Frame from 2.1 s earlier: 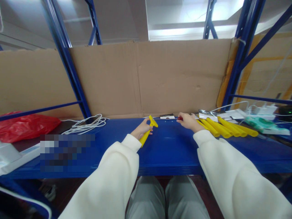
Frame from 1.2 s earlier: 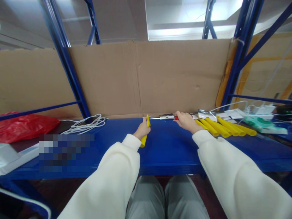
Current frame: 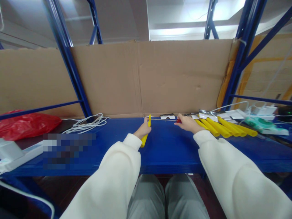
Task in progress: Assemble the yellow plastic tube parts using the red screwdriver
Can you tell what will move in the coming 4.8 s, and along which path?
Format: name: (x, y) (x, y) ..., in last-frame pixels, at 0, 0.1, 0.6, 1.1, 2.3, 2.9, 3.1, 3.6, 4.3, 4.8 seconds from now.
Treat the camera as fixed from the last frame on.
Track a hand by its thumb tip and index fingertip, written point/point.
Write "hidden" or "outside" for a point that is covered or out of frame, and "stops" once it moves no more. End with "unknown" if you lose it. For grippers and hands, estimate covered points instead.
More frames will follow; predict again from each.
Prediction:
right hand: (175, 122)/(177, 120) (175, 121)/(177, 121) (173, 123)/(176, 123) (172, 125)/(175, 125) (173, 124)/(175, 124) (173, 123)/(175, 125) (174, 124)/(176, 123) (174, 123)/(176, 125) stops

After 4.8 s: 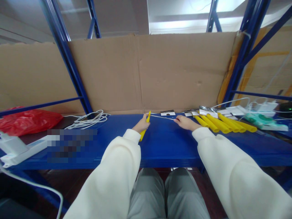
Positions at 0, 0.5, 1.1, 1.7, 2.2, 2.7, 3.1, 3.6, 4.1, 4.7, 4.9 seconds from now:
yellow plastic scraper handle: (146, 128) (146, 128) (146, 128) (146, 127) (146, 127) (150, 127) (154, 126) (155, 126) stops
red-handled screwdriver: (176, 120) (177, 120) (177, 121) (178, 121) (179, 121) (175, 126) (177, 125) stops
left hand: (149, 123)/(148, 115) (149, 123)/(148, 115) (150, 124)/(150, 116) (150, 124)/(151, 117) (150, 124)/(151, 117) (154, 125)/(155, 117) (158, 127)/(160, 118) (159, 126)/(162, 118) (160, 126)/(163, 118) (162, 125)/(166, 116) (164, 124)/(167, 114)
right hand: (173, 119)/(175, 122) (174, 121)/(175, 121) (174, 123)/(176, 120) (175, 122)/(177, 122) (176, 124)/(179, 122) (173, 126)/(175, 126) (164, 121)/(163, 120) (163, 118)/(162, 120) (162, 118)/(164, 120) (164, 117)/(166, 118) (165, 116)/(167, 117)

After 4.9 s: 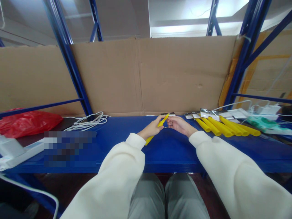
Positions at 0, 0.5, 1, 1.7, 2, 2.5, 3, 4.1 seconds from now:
yellow plastic scraper handle: (157, 128) (154, 127) (155, 127) (156, 128) (157, 129) (157, 129) (157, 129) (163, 125)
left hand: (164, 127)/(168, 117) (158, 124)/(160, 116) (160, 126)/(161, 117) (161, 127)/(163, 118) (161, 128)/(164, 119) (162, 128)/(164, 119) (162, 127)/(163, 118) (165, 119)/(169, 117)
right hand: (165, 119)/(168, 119) (177, 117)/(177, 118) (177, 121)/(175, 123) (175, 121)/(174, 122) (175, 120)/(174, 121) (176, 120)/(174, 122) (175, 120)/(174, 121) (172, 116)/(172, 115)

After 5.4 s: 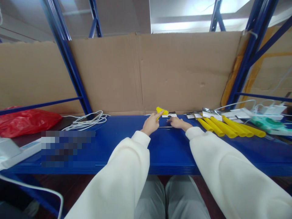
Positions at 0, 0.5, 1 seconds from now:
yellow plastic scraper handle: (158, 115) (159, 117) (159, 122)
left hand: (157, 120)/(163, 111) (156, 123)/(163, 117) (155, 127)/(163, 123)

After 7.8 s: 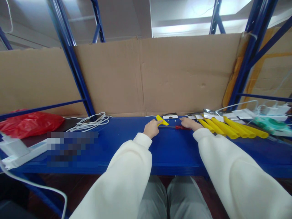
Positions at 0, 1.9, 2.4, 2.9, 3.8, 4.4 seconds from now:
small yellow clamp plate: hidden hidden hidden hidden (164, 119) (169, 113)
right hand: (180, 122)/(177, 120) (170, 120)/(169, 120) (174, 116)/(174, 116) unknown

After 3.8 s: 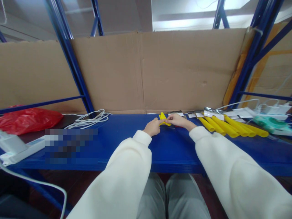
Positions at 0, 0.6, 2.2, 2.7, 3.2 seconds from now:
small yellow clamp plate: (163, 116) (169, 111) hidden hidden (170, 121)
left hand: (158, 127)/(164, 119) (156, 127)/(160, 119) (154, 126)/(157, 120) stops
right hand: (164, 122)/(166, 123) (173, 113)/(171, 112) unknown

